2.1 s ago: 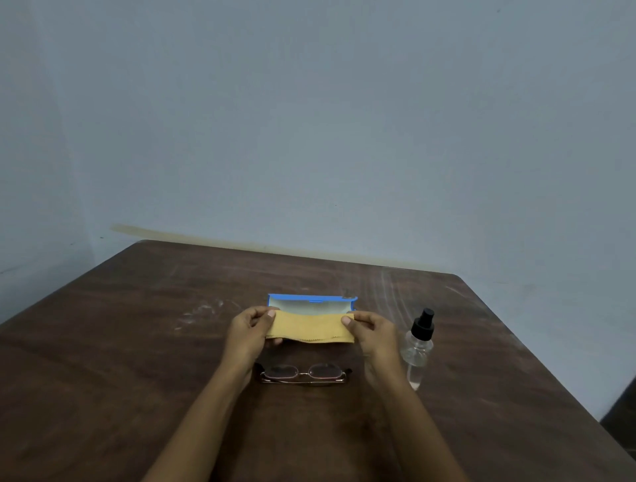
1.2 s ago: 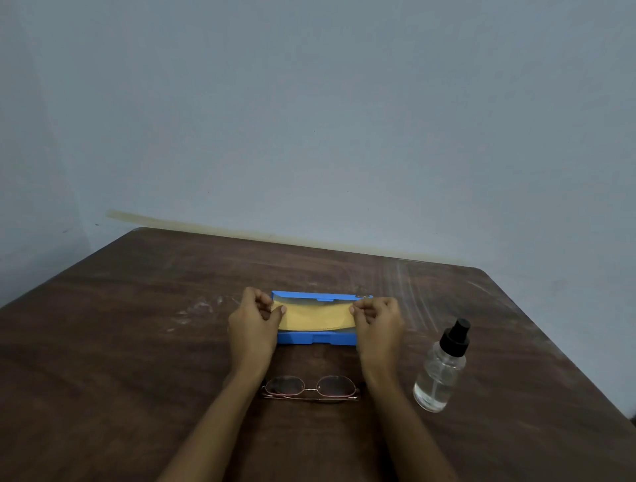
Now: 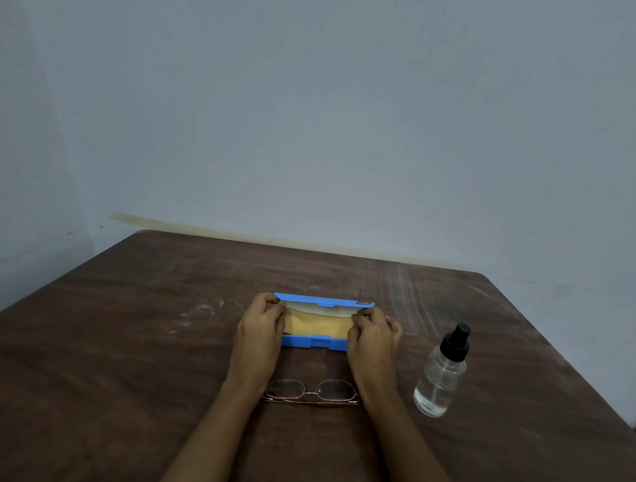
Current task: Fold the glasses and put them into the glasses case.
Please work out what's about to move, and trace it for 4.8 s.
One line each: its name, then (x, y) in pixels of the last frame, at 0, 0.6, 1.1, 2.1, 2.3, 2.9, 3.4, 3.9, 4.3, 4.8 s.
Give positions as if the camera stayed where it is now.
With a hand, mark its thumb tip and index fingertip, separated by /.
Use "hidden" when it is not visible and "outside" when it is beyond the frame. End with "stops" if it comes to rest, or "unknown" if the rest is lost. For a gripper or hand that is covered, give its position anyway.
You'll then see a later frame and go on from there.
yellow cleaning cloth: (318, 325) (319, 327) (317, 329) (316, 329) (316, 330) (315, 330) (317, 331) (312, 352) stops
left hand: (282, 318)/(283, 307) (284, 323)/(284, 319) (287, 323)/(281, 321) (287, 322)/(288, 315) (283, 323)/(294, 318) (284, 322)/(297, 320) (277, 319)/(284, 316) (257, 340)/(257, 339) (259, 372)/(249, 382) (264, 404)/(259, 395)
right hand: (359, 318)/(355, 309) (357, 322)/(348, 313) (356, 327)/(337, 324) (359, 336)/(333, 323) (361, 336)/(335, 327) (358, 334)/(331, 325) (362, 329)/(339, 318) (375, 362)/(356, 338) (385, 393)/(371, 374) (356, 402)/(357, 399)

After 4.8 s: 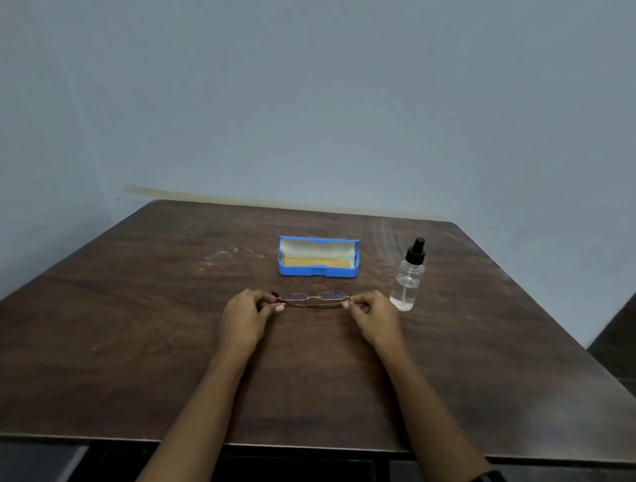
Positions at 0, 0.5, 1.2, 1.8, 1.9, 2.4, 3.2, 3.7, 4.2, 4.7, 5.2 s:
thin metal-framed glasses: (312, 299) (312, 296) (317, 280) (326, 266) (321, 267) (324, 277) (307, 256) (306, 268) (312, 255) (317, 253) (317, 251)
left hand: (279, 305)/(275, 300) (274, 297)/(276, 298) (282, 298)/(285, 298) (295, 225)/(303, 222) (309, 211)/(318, 208) (316, 231)/(334, 235) (271, 232)/(279, 225) (268, 262)/(271, 254) (276, 249)/(278, 246) (284, 246)/(285, 244) (284, 245)/(284, 242)
right hand: (346, 300)/(347, 300) (347, 295)/(346, 295) (332, 278)/(331, 274) (334, 253)/(331, 256) (328, 252)/(326, 256) (325, 259)/(321, 261) (349, 271)/(340, 269) (344, 277)/(339, 271) (355, 265)/(342, 253) (358, 264)/(347, 250) (356, 261)/(345, 247)

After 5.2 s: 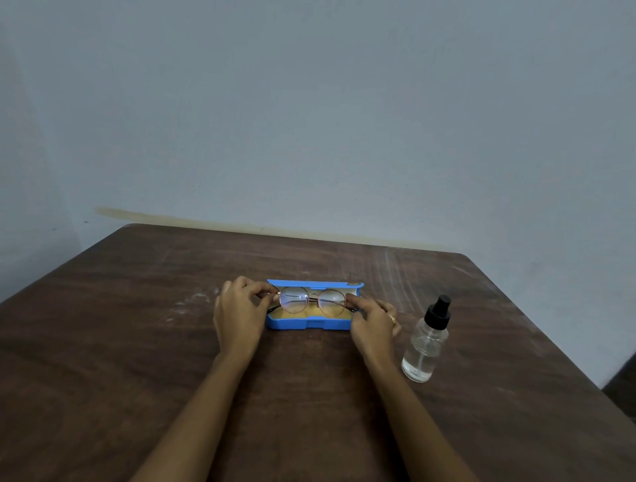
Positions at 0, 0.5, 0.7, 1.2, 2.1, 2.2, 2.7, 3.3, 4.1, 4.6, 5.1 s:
left hand: (273, 293)/(274, 289) (274, 290)/(274, 287) (271, 293)/(272, 290) (274, 299)/(272, 294) (263, 278)/(263, 267) (264, 276)/(267, 264) (275, 282)/(275, 282) (276, 298)/(282, 283) (296, 304)/(281, 285) (297, 303)/(281, 283) (298, 306)/(275, 281)
right hand: (361, 313)/(347, 294) (359, 310)/(346, 291) (359, 313)/(344, 295) (355, 312)/(345, 298) (368, 295)/(374, 280) (367, 290)/(371, 274) (356, 294)/(352, 292) (351, 310)/(339, 292) (341, 312)/(341, 298) (341, 311)/(341, 296) (340, 317)/(350, 291)

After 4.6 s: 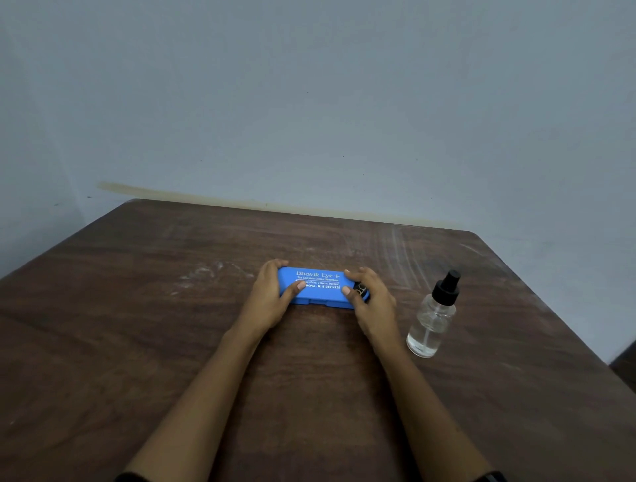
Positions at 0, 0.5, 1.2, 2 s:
blue glasses case: (321, 286) (321, 289) (325, 316) (322, 321)
left hand: (301, 279)/(285, 259) (302, 282)/(279, 257) (301, 313)/(274, 283) (298, 304)/(277, 261)
right hand: (346, 287)/(346, 273) (344, 293)/(355, 267) (351, 324)/(381, 290) (352, 309)/(358, 271)

